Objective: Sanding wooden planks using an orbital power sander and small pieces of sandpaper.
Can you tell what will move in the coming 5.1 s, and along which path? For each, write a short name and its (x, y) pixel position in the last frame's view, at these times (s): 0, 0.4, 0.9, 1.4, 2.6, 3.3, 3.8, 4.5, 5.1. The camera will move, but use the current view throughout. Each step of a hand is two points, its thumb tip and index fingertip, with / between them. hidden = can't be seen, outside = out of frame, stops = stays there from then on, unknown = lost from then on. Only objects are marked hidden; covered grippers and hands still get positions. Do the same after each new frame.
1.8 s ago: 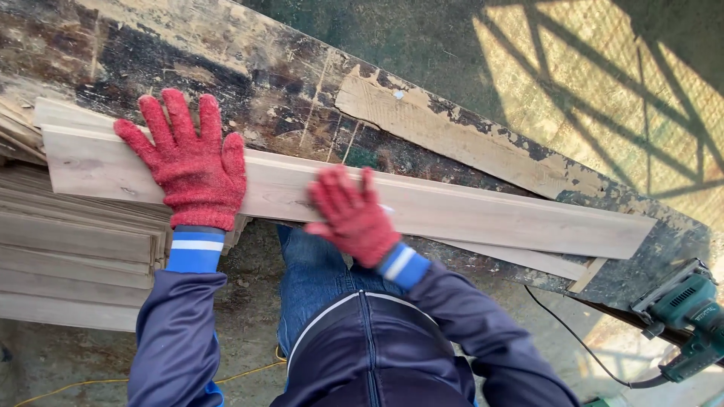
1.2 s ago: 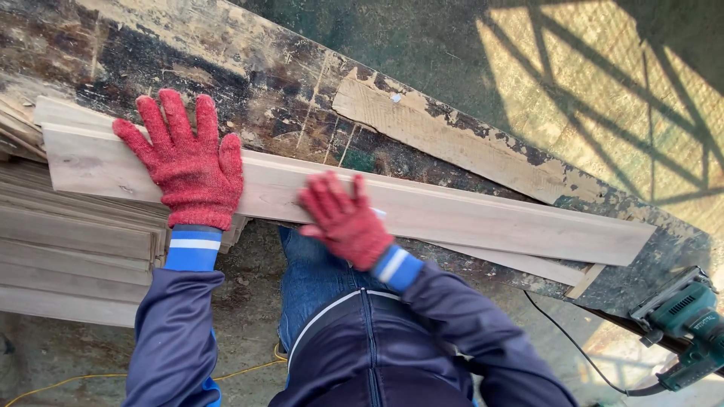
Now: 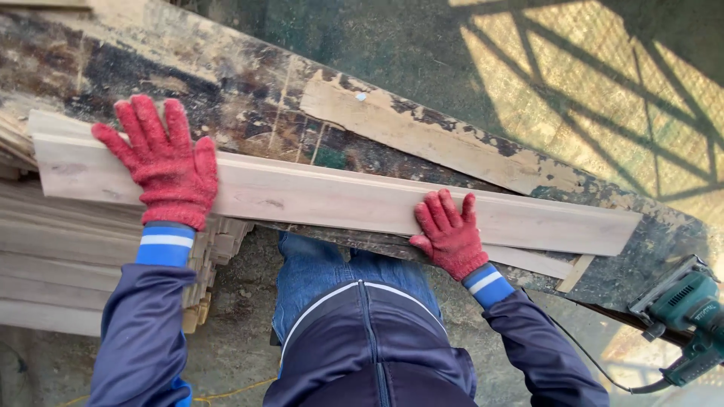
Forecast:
long pale grooved wooden plank: (317, 196) (313, 205) (327, 207) (326, 206) (404, 205) (411, 202) (410, 201) (416, 203) (409, 201)
small blue-white piece of sandpaper: (421, 213) (454, 219) (544, 228) (525, 219) (605, 214) (576, 217) (493, 212) (567, 215) (591, 209)
left hand: (215, 135)/(175, 99) (375, 163)/(353, 129) (380, 164)/(361, 132) (366, 162)/(367, 124) (463, 167)/(467, 137) (463, 166)/(470, 136) (470, 169)/(478, 135) (476, 168)/(480, 136) (468, 162)/(475, 132)
right hand: (408, 237)/(417, 201) (386, 237)/(393, 196) (478, 233)/(492, 194) (458, 241)/(470, 202) (538, 230)/(557, 198) (560, 221)/(569, 189) (476, 216)/(487, 182) (554, 207)/(584, 182) (585, 199)/(622, 180)

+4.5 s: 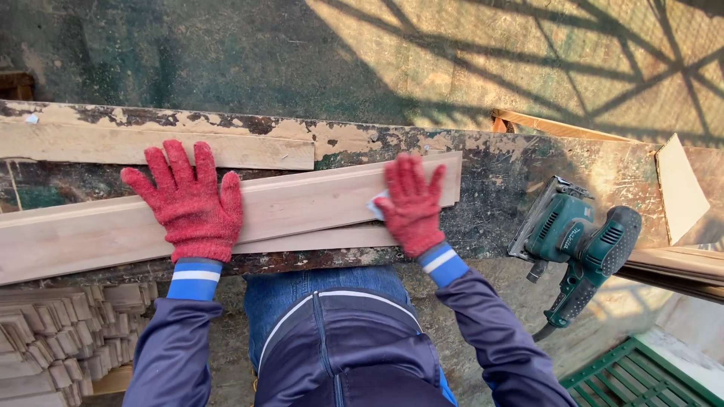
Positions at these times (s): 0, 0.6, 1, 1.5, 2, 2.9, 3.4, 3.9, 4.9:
long pale grooved wooden plank: (90, 234) (89, 232) (82, 232) (85, 221) outside outside (19, 229) (62, 225) (122, 283)
small blue-white piece of sandpaper: (382, 205) (424, 190) (405, 195) (425, 189) (313, 209) (187, 233) (112, 231) (421, 185) (433, 208)
left hand: (236, 171)/(202, 136) (231, 166)/(196, 132) (228, 166)/(192, 133) (231, 160)/(197, 125) (227, 165)/(192, 132) (13, 172)/outside (1, 177)/outside outside (168, 270)/(133, 256)
right hand: (371, 198)/(387, 162) (418, 180)/(448, 150) (398, 184)/(424, 154) (428, 179)/(458, 156) (244, 222)/(247, 182) (185, 224)/(161, 193) (66, 240)/(39, 197) (424, 172)/(460, 155) (447, 200)/(478, 189)

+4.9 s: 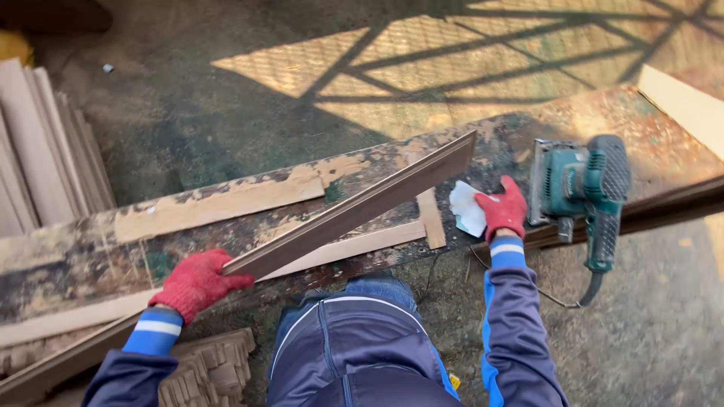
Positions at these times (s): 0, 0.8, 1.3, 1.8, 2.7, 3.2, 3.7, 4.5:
long pale grooved wooden plank: (221, 277) (177, 290) (151, 298) (216, 280) (139, 343) (114, 349) (100, 344) (134, 301)
small blue-white piece of sandpaper: (467, 209) (471, 230) (502, 235) (417, 259) (277, 299) (126, 346) (72, 355) (39, 351)
right hand: (475, 196)/(501, 177) (489, 219)/(487, 213) (523, 246)/(521, 227) unknown

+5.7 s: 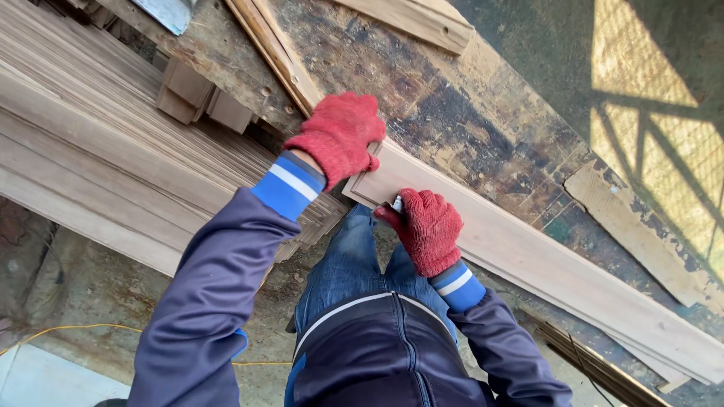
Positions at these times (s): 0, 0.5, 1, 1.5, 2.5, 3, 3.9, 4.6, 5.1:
long pale grooved wooden plank: (532, 260) (536, 262) (551, 264) (555, 258) (587, 272) (609, 281) (638, 292) (628, 277) (653, 278)
small blue-white piece of sandpaper: (398, 205) (431, 220) (425, 212) (541, 259) (611, 296) (593, 290) (611, 296) (645, 305) (663, 322)
left hand: (378, 163)/(375, 138) (379, 167)/(370, 129) (373, 162)/(366, 125) (506, 181)/(509, 137) (494, 187)/(513, 154) (496, 179)/(520, 150) (521, 196)/(534, 165) (643, 249)/(665, 224) (657, 253)/(668, 227)
right hand: (374, 206)/(401, 198) (400, 219)/(428, 212) (411, 219)/(435, 207) (520, 265)/(542, 254) (591, 301)/(609, 292) (585, 297)/(600, 283) (600, 305)/(615, 292) (639, 309)/(650, 302) (652, 324)/(661, 318)

